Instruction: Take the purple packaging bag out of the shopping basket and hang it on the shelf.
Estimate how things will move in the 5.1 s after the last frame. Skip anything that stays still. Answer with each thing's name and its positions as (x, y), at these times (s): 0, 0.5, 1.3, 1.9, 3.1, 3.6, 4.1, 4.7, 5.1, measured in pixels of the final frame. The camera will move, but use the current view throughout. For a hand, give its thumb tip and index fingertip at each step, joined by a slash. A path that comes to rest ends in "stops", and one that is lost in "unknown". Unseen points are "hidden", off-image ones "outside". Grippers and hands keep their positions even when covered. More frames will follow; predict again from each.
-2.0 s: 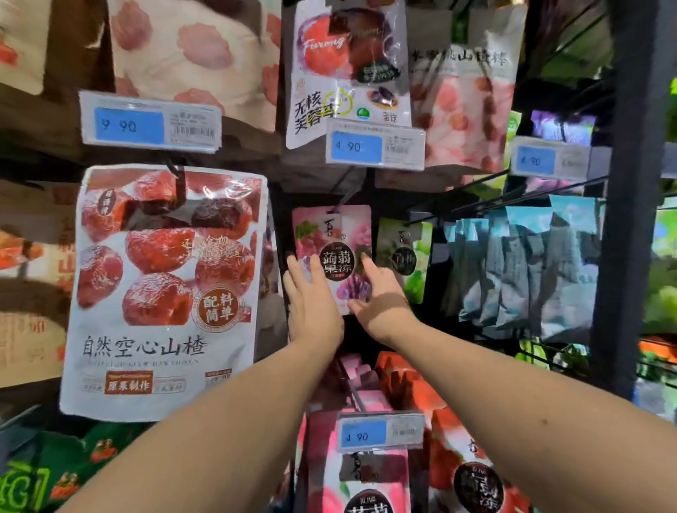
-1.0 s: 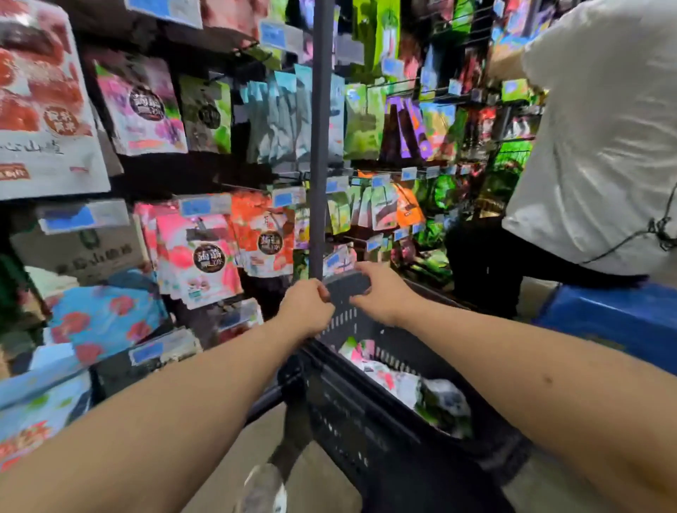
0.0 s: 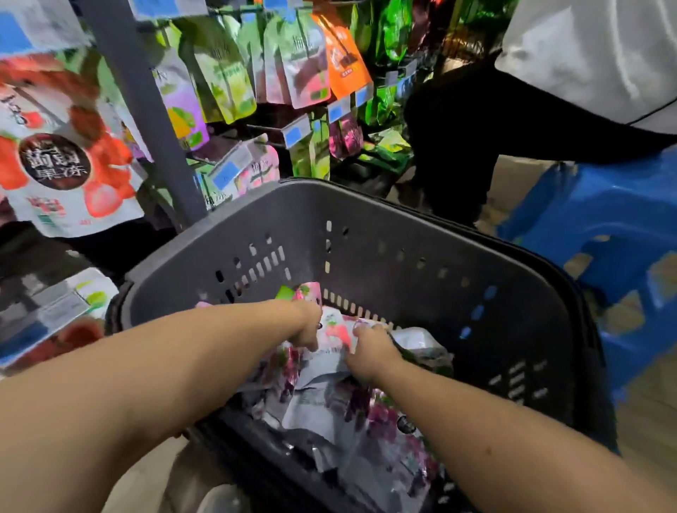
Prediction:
pink peach jelly pouch: (326, 344) (325, 339) (337, 361) (325, 313) (278, 287) (285, 281) (287, 279) (316, 273) hidden
purple grape jelly pouch: hidden (358, 336) (357, 411) (370, 339) (367, 303) (321, 287) (341, 290) (341, 304) (335, 322)
left hand: (317, 347)/(310, 325) (314, 375)/(320, 334) (368, 387)/(331, 358) (327, 303)/(332, 302) (272, 278)/(272, 286) (310, 272)/(316, 273) (322, 260)/(300, 287) (338, 298)/(318, 305) (332, 314)/(318, 317)
right hand: (346, 350)/(357, 339) (360, 339)/(380, 327) (367, 394)/(378, 395) (389, 328)/(388, 339) (384, 332)/(379, 305) (309, 331)/(318, 306) (362, 312)/(376, 301) (362, 326)/(382, 315) (389, 406)/(393, 404)

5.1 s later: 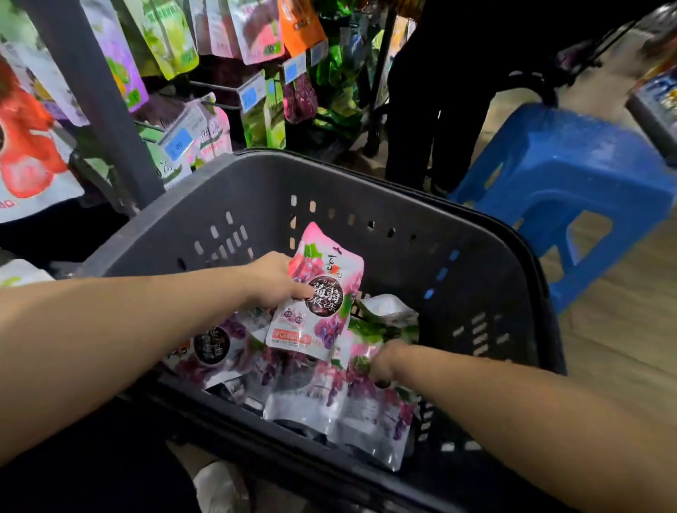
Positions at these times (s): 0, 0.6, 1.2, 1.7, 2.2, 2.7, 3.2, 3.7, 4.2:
pink peach jelly pouch: hidden hidden (228, 276) (217, 282) (220, 299) (224, 238) (81, 208) hidden hidden
purple grape jelly pouch: (317, 296) (298, 286) (284, 256) (269, 237) (256, 223) (239, 193) (163, 217) outside hidden
purple grape jelly pouch: (376, 410) (368, 388) (382, 272) (338, 263) (315, 264) (306, 227) (309, 138) hidden hidden
left hand: (315, 289)/(300, 293) (295, 281)/(282, 286) (278, 248)/(253, 257) (276, 219)/(274, 247) (294, 231)/(290, 250) (263, 214)/(239, 232) (135, 169)/(139, 195) outside unknown
right hand: (372, 368)/(374, 365) (370, 373)/(378, 375) (381, 252)/(377, 245) (364, 238)/(359, 239) (337, 265)/(328, 273) (327, 275)/(343, 291) (363, 110)/(361, 87) outside unknown

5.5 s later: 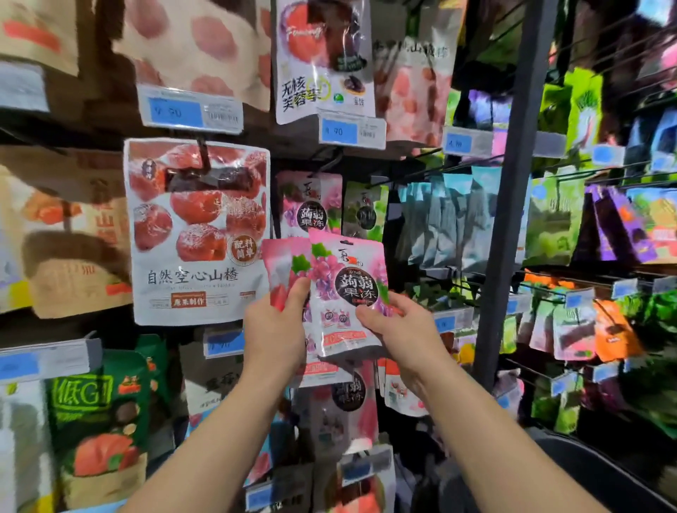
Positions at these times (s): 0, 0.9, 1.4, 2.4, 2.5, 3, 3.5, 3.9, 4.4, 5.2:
pink peach jelly pouch: (277, 286) (215, 228) (186, 221) (208, 230) (211, 227) (261, 248) (245, 243) (246, 250) (252, 251) (263, 250)
purple grape jelly pouch: (309, 315) (271, 255) (253, 251) (267, 259) (277, 259) (335, 236) (340, 209) (339, 208) (339, 229) (344, 206)
purple grape jelly pouch: (350, 293) (333, 203) (323, 212) (294, 203) (281, 195) (281, 195) (281, 195) (281, 195) hidden hidden
left hand: (302, 276)/(302, 311) (236, 217)/(248, 245) (214, 214)/(224, 251) (234, 223)/(241, 254) (242, 222)/(249, 250) (255, 199)/(247, 243) (239, 199)/(237, 235) (240, 206)/(230, 251) (248, 212)/(240, 245) (256, 204)/(252, 249)
right hand: (354, 312)/(363, 299) (351, 225)/(365, 212) (332, 232)/(354, 218) (314, 216)/(314, 236) (302, 226)/(300, 248) (344, 231)/(362, 217) (340, 203)/(357, 191) (349, 203)/(350, 200) (346, 217)/(357, 206) (351, 198)/(354, 200)

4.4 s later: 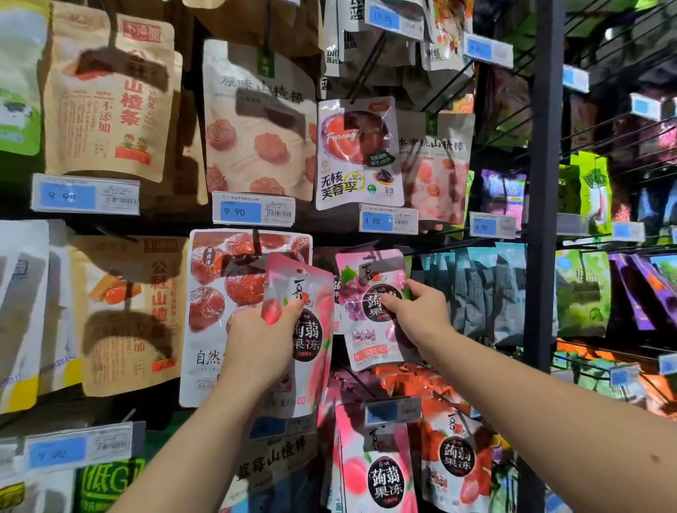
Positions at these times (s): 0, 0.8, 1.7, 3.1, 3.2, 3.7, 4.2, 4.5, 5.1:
pink peach jelly pouch: (299, 334) (310, 334) (293, 314) outside outside (399, 497) (399, 494) (394, 496) (391, 489)
purple grape jelly pouch: (376, 307) (382, 288) (348, 291) stops
left hand: (297, 297)/(288, 329) (307, 291)/(299, 332) (286, 278)/(277, 314) outside outside (364, 464)/(358, 494) (364, 461)/(358, 492) (360, 462)/(352, 493) (353, 456)/(350, 470)
right hand: (381, 295)/(390, 282) (387, 279)/(390, 280) (347, 279)/(370, 279) outside outside (410, 452)/(426, 477) (408, 452)/(419, 470) (403, 444)/(419, 476) (399, 439)/(407, 465)

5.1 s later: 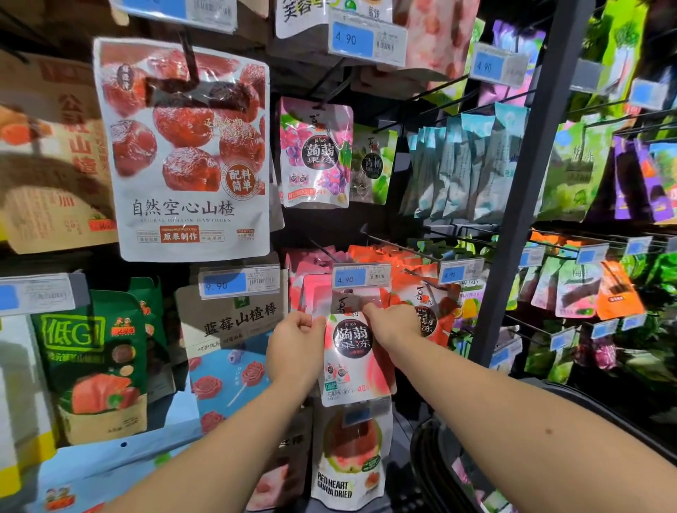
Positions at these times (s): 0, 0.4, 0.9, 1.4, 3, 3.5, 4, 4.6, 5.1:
purple grape jelly pouch: hidden hidden hidden hidden outside outside outside outside (600, 462)
left hand: (319, 315)/(316, 327) (346, 369)/(315, 317) (334, 373)/(310, 314) (337, 393)/(326, 362) outside outside outside (570, 480)/(565, 471) (609, 459)/(614, 470)
right hand: (366, 305)/(373, 325) (367, 358)/(377, 325) (353, 380)/(364, 330) (396, 391)/(416, 361) outside outside outside outside outside

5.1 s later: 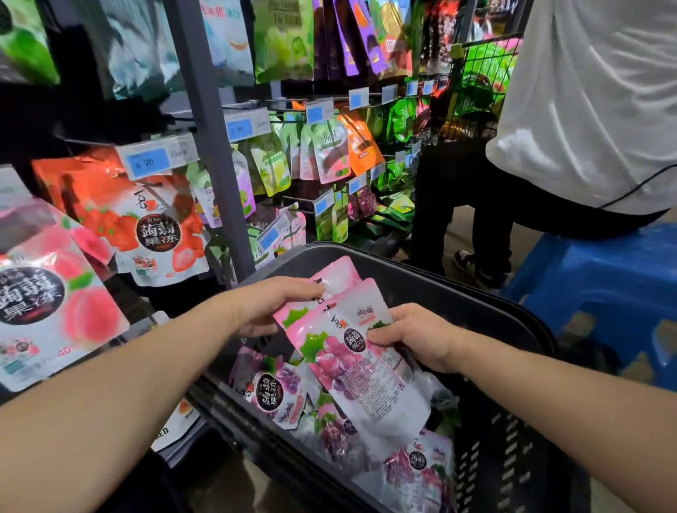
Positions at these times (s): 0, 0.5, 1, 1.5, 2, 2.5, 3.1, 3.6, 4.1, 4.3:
purple grape jelly pouch: (323, 296) (335, 286) (333, 298) (351, 303) (358, 303) (353, 319) (339, 335) (326, 321) (323, 310) (319, 304)
purple grape jelly pouch: (362, 365) (365, 322) (396, 317) (362, 324) (367, 318) (361, 330) (344, 344) (331, 331) (330, 319) (326, 313)
purple grape jelly pouch: (416, 473) (416, 473) (416, 473) (416, 473) (416, 473) (416, 473) (403, 477) (380, 424) (382, 363) (372, 337)
left hand: (325, 291)/(334, 296) (312, 259)/(356, 291) (321, 278)/(325, 318) (377, 326)/(372, 312) (360, 331)/(370, 318) (354, 331)/(343, 334) (339, 341)/(333, 346) (325, 329)/(313, 334) (320, 306)/(307, 323) (315, 301)/(304, 323)
right hand: (371, 343)/(361, 343) (376, 311)/(366, 311) (395, 309)/(397, 313) (370, 309)/(364, 306) (374, 323)/(381, 305) (386, 335)/(386, 333) (406, 452)/(407, 434) (392, 411)/(394, 409) (374, 356)/(385, 355) (393, 320)/(355, 290)

